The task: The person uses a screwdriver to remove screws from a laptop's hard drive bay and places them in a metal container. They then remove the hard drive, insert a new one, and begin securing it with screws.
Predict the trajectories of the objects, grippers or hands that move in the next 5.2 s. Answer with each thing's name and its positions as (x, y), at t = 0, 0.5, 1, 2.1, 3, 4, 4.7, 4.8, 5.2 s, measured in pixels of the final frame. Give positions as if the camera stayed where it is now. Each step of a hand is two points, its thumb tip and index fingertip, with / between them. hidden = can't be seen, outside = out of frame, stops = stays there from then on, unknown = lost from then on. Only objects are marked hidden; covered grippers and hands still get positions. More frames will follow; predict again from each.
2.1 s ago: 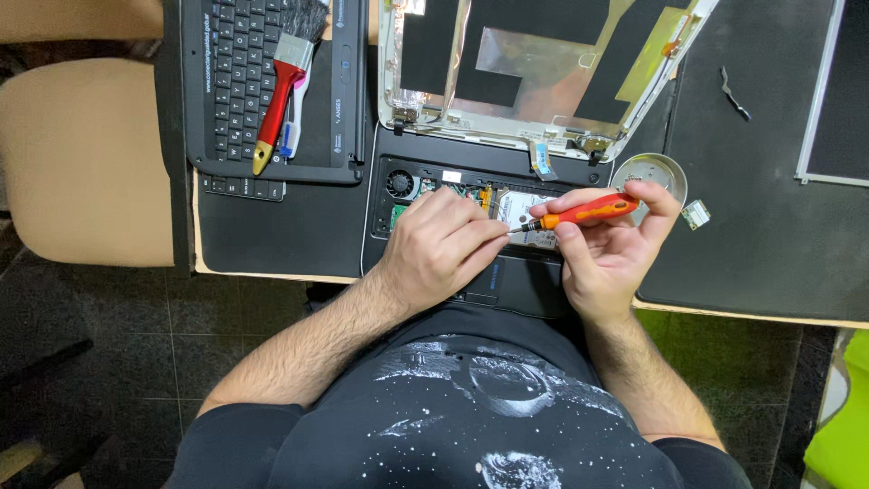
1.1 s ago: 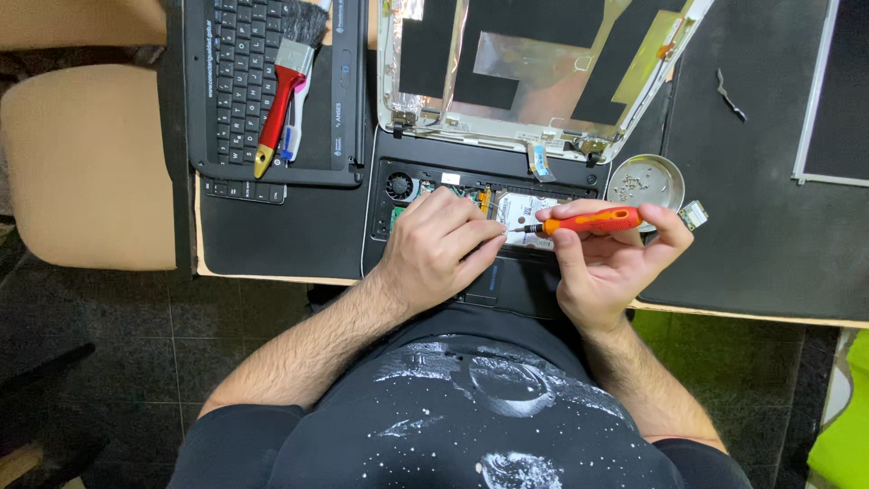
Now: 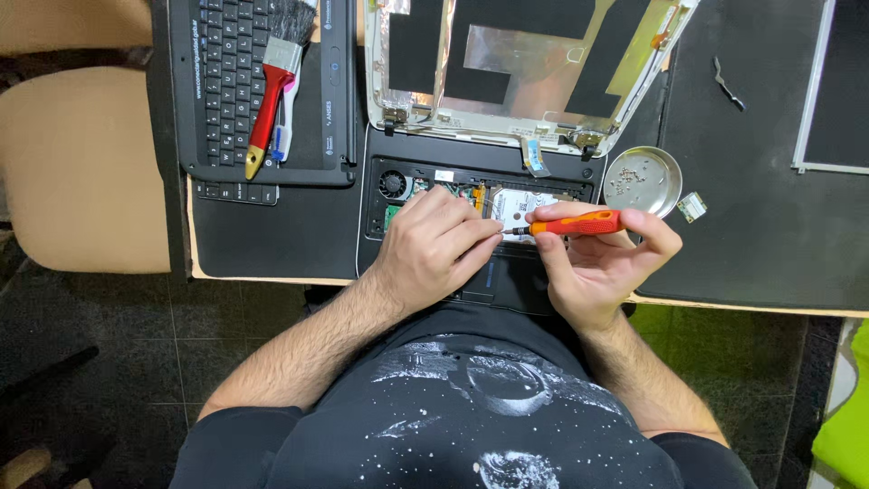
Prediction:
red and orange screwdriver: (570, 224) (571, 225) (570, 226) (523, 177) (499, 181) (499, 177) (490, 179) (495, 179) (499, 174)
left hand: (497, 230)/(497, 230) (499, 230)/(496, 231) (499, 232)/(497, 228) (493, 239)/(479, 201) stops
right hand: (539, 236)/(628, 217) (538, 236)/(629, 219) (539, 235)/(630, 217) (501, 187)/(549, 164) (487, 181)/(508, 168) (489, 180)/(505, 164) (485, 183)/(491, 164) (489, 179)/(500, 166) (493, 175)/(508, 161)

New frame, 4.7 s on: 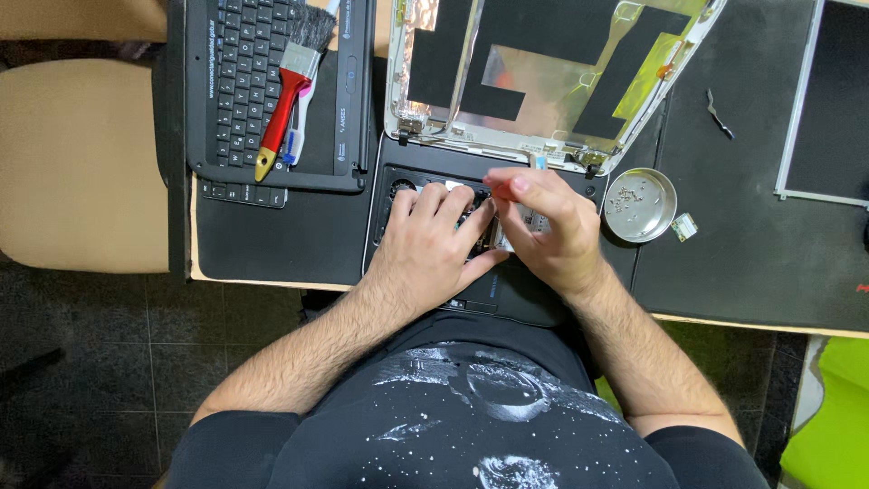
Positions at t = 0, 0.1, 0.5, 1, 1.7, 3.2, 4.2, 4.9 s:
red and orange screwdriver: (504, 192) (507, 191) (512, 187) (510, 189) (557, 185) (589, 271) (725, 220) (725, 220)
small wireless card with white label: (684, 227) (684, 227) (684, 227) (684, 227) (684, 227) (684, 227) (680, 219) (507, 294)
left hand: (505, 253)/(488, 206) (504, 252)/(487, 208) (504, 252)/(487, 208) (505, 251)/(488, 207) (490, 240)/(462, 212) (461, 222)/(455, 211) (483, 250)/(449, 274) (504, 301)/(504, 294)
right hand: (497, 194)/(508, 178) (500, 191)/(516, 179) (504, 187)/(524, 175) (501, 189)/(517, 177) (532, 195)/(591, 162) (566, 275)/(579, 251) (679, 225)/(696, 217) (515, 297)/(521, 289)

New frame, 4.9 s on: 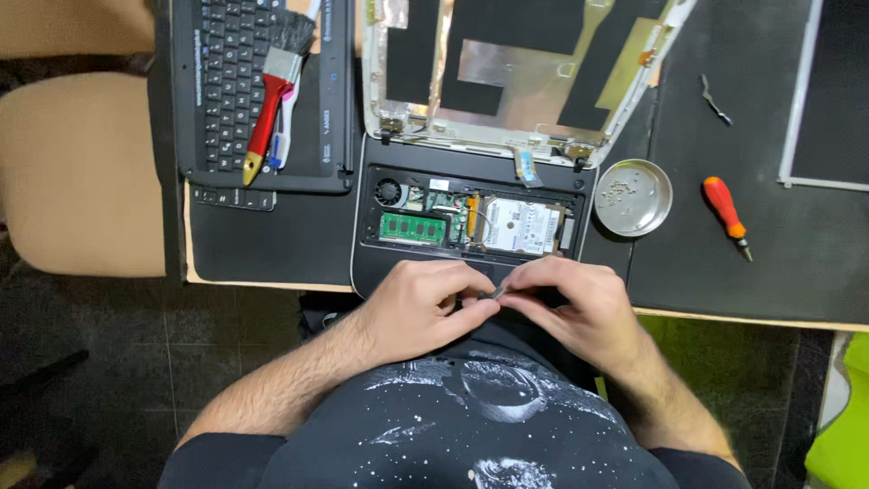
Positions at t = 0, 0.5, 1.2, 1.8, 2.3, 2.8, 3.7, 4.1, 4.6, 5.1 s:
red and orange screwdriver: (726, 215) (726, 215) (726, 215) (726, 215) (726, 215) (726, 215) (726, 215) (726, 215) (724, 210) (745, 228)
small wireless card with white label: (496, 292) (465, 289) (453, 227) (451, 226) (452, 227) (457, 228) (466, 226) (477, 226) stops
left hand: (492, 299)/(493, 292) (463, 300)/(465, 309) (433, 241)/(419, 254) (434, 242)/(418, 255) (438, 247)/(423, 255) (459, 263)/(461, 233) (468, 265)/(468, 235) (473, 269)/(471, 235) (471, 265)/(468, 235) (469, 262)/(467, 235)
right hand: (504, 295)/(509, 286) (482, 308)/(482, 297) (473, 235)/(499, 238) (469, 235)/(488, 234) (469, 241)/(487, 232) (491, 245)/(486, 244) (487, 245)/(481, 234) (496, 258)/(490, 244) (713, 216)/(736, 215) (723, 211)/(725, 235)

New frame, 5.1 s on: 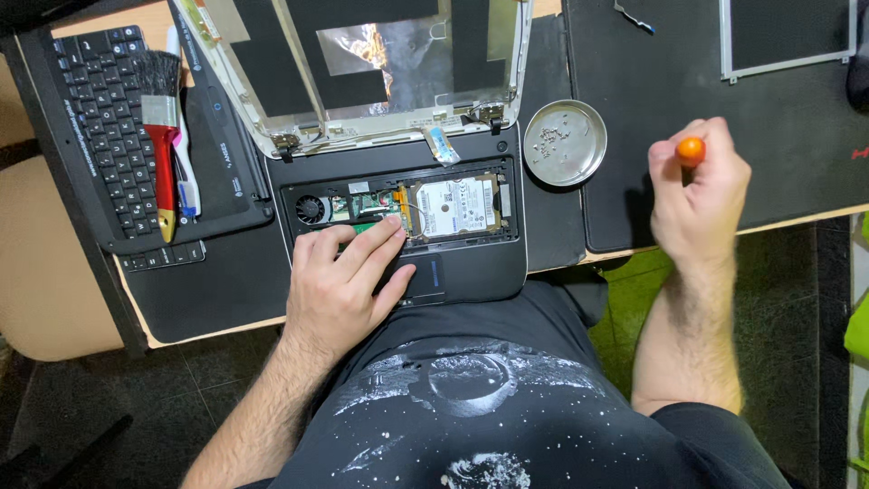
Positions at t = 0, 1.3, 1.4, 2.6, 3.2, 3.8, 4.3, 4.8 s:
red and orange screwdriver: (690, 152) (636, 166) (637, 166) (461, 197) (458, 195) (457, 196) (424, 238) (388, 248)
left hand: (411, 260)/(400, 234) (412, 257)/(401, 231) (412, 257)/(401, 231) (402, 248)/(387, 223) (393, 255)/(381, 260) (396, 257)/(394, 247) (395, 258)/(393, 248) (395, 258)/(389, 254)
right hand: (663, 139)/(674, 163) (592, 150)/(638, 150) (592, 150)/(637, 149) (431, 210)/(459, 172) (432, 206)/(460, 173) (430, 204)/(460, 175) (410, 238)/(389, 224) (385, 250)/(370, 249)

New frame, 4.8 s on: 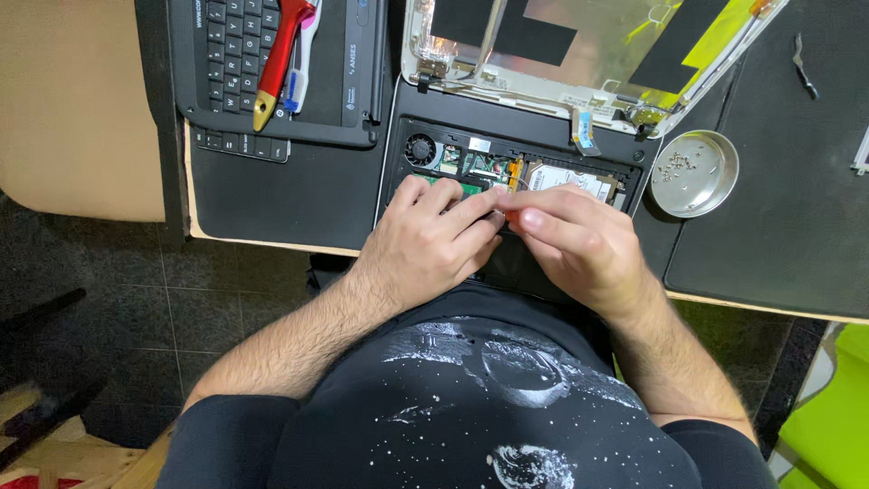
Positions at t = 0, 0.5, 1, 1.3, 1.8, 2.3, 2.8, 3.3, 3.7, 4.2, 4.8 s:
red and orange screwdriver: (516, 217) (527, 213) (515, 211) (514, 212) (526, 212) (521, 215) (517, 208) (659, 187) (563, 244) (552, 244) (539, 229)
left hand: (501, 229)/(491, 223) (499, 230)/(494, 220) (499, 230)/(493, 222) (499, 231)/(490, 225) (501, 232)/(496, 223) (501, 232)/(497, 222) (503, 232)/(497, 221) (499, 235)/(498, 219) (507, 219)/(496, 211) (519, 201)/(508, 199) (514, 204)/(510, 197)
right hand: (506, 218)/(514, 214) (518, 209)/(535, 206) (504, 216)/(511, 206) (500, 219)/(508, 211) (519, 213)/(527, 208) (516, 216)/(525, 217) (513, 212)/(518, 209) (621, 201)/(706, 153) (547, 227)/(544, 218) (534, 220)/(529, 210) (532, 214)/(530, 202)

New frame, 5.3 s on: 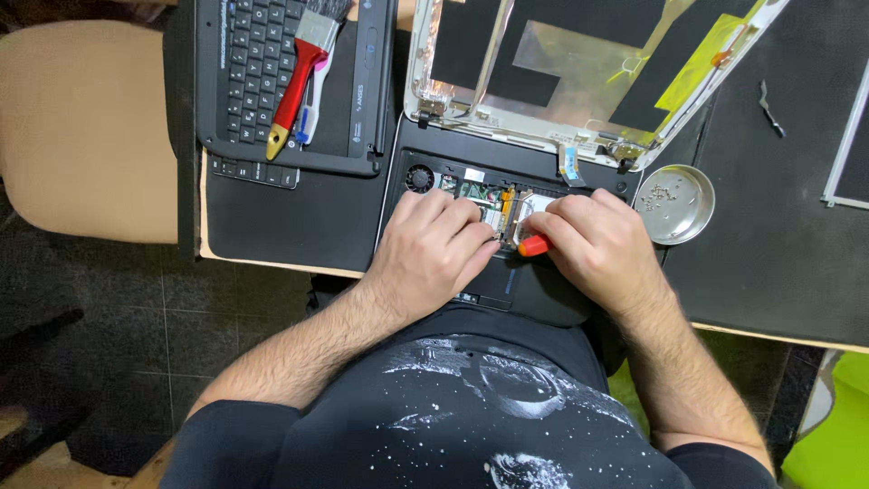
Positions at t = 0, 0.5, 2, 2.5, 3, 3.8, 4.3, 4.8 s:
red and orange screwdriver: (535, 246) (517, 250) (514, 248) (521, 246) (519, 247) (523, 248) (537, 269) (538, 279)
left hand: (497, 237)/(485, 235) (497, 242)/(487, 236) (499, 243)/(499, 222) (500, 244)/(494, 227) (500, 245)/(499, 221) (502, 252)/(506, 239) stops
right hand: (534, 223)/(530, 220) (514, 224)/(523, 223) (519, 220)/(526, 225) (521, 226)/(526, 222) (519, 225)/(525, 223) (526, 236)/(524, 223) (530, 226)/(518, 219) (528, 241)/(512, 231)

